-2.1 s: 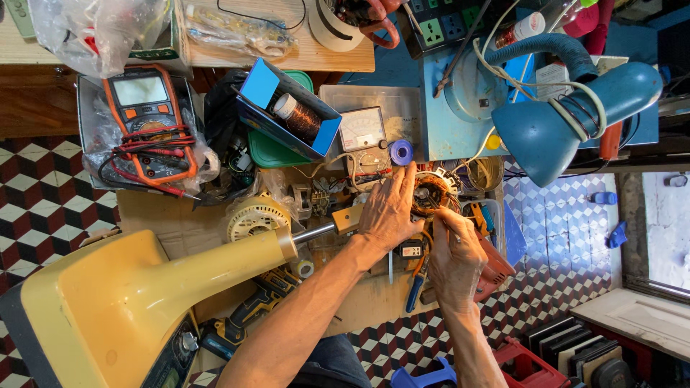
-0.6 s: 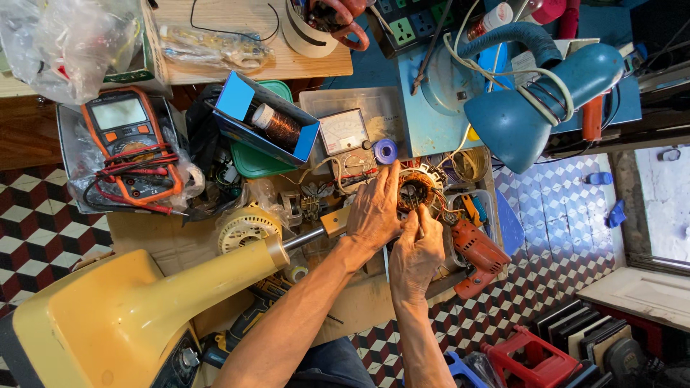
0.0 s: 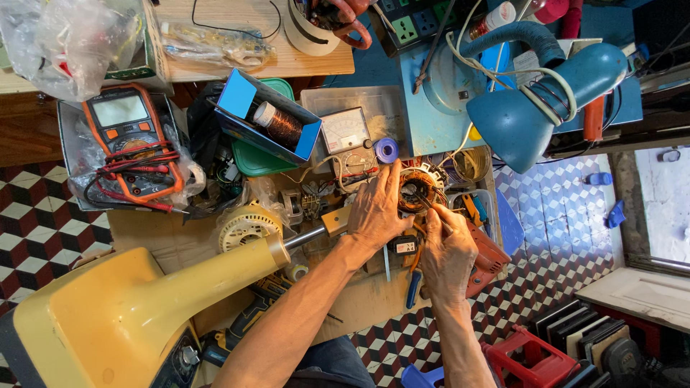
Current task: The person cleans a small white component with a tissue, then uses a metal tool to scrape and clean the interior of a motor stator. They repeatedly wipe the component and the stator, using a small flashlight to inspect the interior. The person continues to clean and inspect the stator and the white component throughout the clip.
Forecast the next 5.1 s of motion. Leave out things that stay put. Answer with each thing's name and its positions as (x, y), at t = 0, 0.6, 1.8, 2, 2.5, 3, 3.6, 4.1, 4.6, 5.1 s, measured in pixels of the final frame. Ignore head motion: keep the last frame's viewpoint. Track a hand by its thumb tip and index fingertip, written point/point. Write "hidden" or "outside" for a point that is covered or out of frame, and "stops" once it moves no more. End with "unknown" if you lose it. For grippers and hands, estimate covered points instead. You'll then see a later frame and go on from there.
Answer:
left hand: (414, 222)/(394, 159) (412, 221)/(394, 159) (413, 221)/(394, 159) (414, 222)/(393, 159) (412, 221)/(394, 159) (413, 221)/(394, 158) (406, 207)/(394, 158) (415, 223)/(398, 170) (409, 219)/(394, 163) (397, 207)/(396, 163)
right hand: (432, 214)/(433, 205) (438, 200)/(433, 198) (440, 190)/(441, 190) (440, 191)/(441, 192) (442, 190)/(444, 195) (439, 191)/(443, 196) (406, 202)/(411, 198) (409, 196)/(411, 183) (414, 231)/(395, 212) (398, 208)/(406, 209)

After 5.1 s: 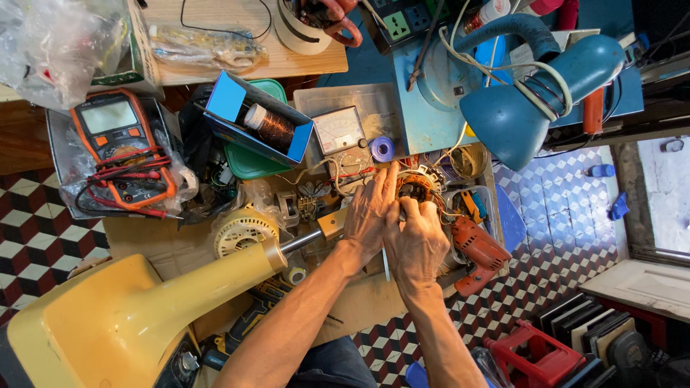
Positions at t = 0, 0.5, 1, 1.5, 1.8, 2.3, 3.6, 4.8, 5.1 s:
thin metal scraping tool: hidden (404, 216) (405, 208) (401, 210) (400, 208) (402, 207) hidden hidden (418, 196)
left hand: (393, 206)/(391, 160) (395, 212)/(392, 166) (387, 215)/(390, 166) (386, 217)/(390, 168) (388, 217)/(389, 167) (391, 216)/(392, 165) (408, 227)/(392, 165) stops
right hand: (395, 206)/(403, 208) (398, 227)/(407, 203) (409, 213)/(404, 213) (393, 212)/(390, 214) (394, 217)/(390, 212) (402, 218)/(395, 228) (436, 220)/(435, 222) (428, 201)/(426, 204) (416, 197)/(419, 187)

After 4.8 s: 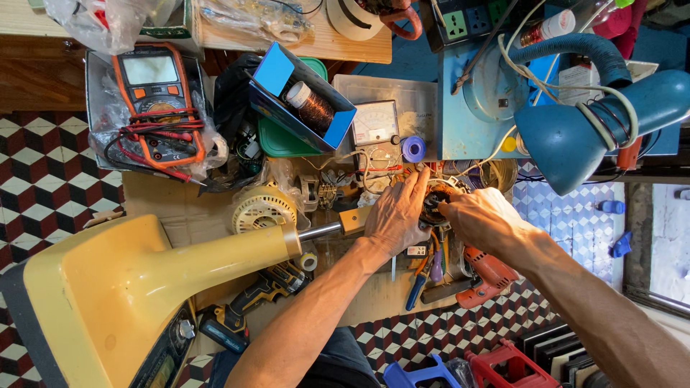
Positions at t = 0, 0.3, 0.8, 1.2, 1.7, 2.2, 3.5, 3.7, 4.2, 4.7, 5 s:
thin metal scraping tool: hidden (447, 208) (447, 208) (448, 208) (449, 208) (454, 207) (458, 223) hidden hidden hidden hidden
right hand: (453, 213)/(450, 216) (444, 209)/(449, 199) (446, 206)/(446, 208) (439, 217)/(441, 211) (440, 211)/(440, 205) (456, 206)/(459, 200) (446, 221)/(451, 216) (443, 218)/(451, 216) (434, 229)/(435, 227) (437, 234)/(438, 220) (434, 238)/(431, 220)

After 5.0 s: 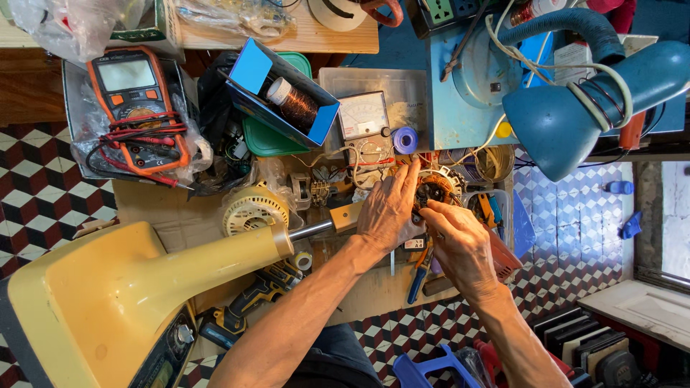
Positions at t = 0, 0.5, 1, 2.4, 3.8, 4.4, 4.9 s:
thin metal scraping tool: hidden hidden hidden (459, 254) (460, 277) (438, 227) hidden
small white tissue wad: hidden hidden hidden (439, 232) (356, 244) (378, 264) (378, 264)
left hand: (420, 223)/(414, 158) (425, 228)/(413, 157) (422, 222)/(413, 157) (418, 242)/(416, 216) (354, 236)/(346, 232) (407, 250)/(412, 223) (438, 244)/(407, 220)
right hand: (428, 228)/(424, 210) (439, 218)/(437, 207) (429, 225)/(425, 208) (488, 275)/(488, 268) (466, 273)/(453, 268) (446, 254)/(446, 238) (420, 254)/(417, 231)

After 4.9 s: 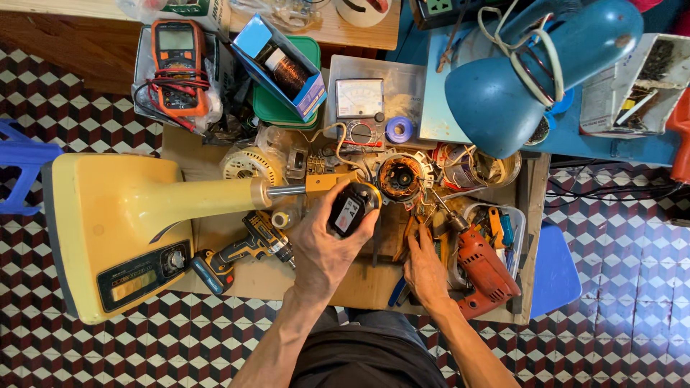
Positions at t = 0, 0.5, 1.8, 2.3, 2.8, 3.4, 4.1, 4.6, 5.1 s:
motor stator in metal housing: (401, 177) (401, 177) (401, 177) (401, 177) (401, 177) (401, 177) (413, 213) (413, 221) (414, 210)
small black flashlight: (351, 209) (361, 179) (369, 187) (376, 191) (378, 191) (432, 265) (415, 238) (415, 246) (422, 237)
left hand: (375, 216)/(346, 185) (385, 192)/(358, 153) (393, 200)/(366, 156) (396, 203)/(372, 157) (397, 202)/(374, 157) (436, 289)/(440, 246) (397, 224)/(386, 160) (379, 241)/(393, 197) (379, 229)/(395, 185)
right hand: (411, 259)/(411, 234) (407, 275)/(418, 254) (396, 260)/(408, 239) (397, 261)/(410, 241) (399, 260)/(411, 240) (449, 247)/(440, 240) (429, 223)/(424, 219) (427, 231)/(425, 224) (436, 227)/(435, 219)

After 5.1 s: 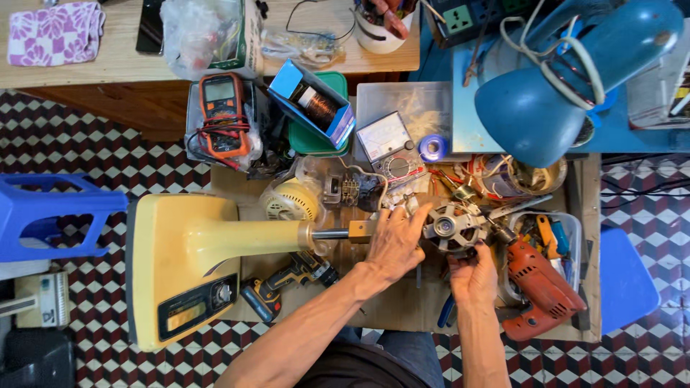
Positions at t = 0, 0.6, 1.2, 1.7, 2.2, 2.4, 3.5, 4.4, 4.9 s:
motor stator in metal housing: (452, 226) (442, 187) (445, 190) (442, 194) (444, 192) (441, 195) (432, 200) (435, 198) (440, 195)
small white tissue wad: (382, 269) (382, 269) (382, 269) (382, 269) (382, 269) (382, 269) (382, 269) (389, 250) (435, 253)
small black flashlight: (464, 253) (485, 251) (444, 265) (449, 271) (469, 274) (463, 278) (431, 262) (434, 264) hidden
left hand: (416, 249)/(428, 203) (421, 212)/(419, 166) (416, 213)/(424, 171) (415, 217)/(418, 176) (412, 223)/(418, 175) (407, 224)/(418, 174) (400, 231)/(411, 179) (400, 229)/(412, 177) (405, 228)/(411, 177)
right hand: (478, 241)/(476, 233) (455, 259)/(513, 233) (422, 277)/(461, 250) (428, 282)/(475, 262) (454, 283)/(496, 269) (449, 280)/(486, 268) (421, 271)/(447, 249) (387, 258)/(389, 255) (430, 263)/(432, 263)

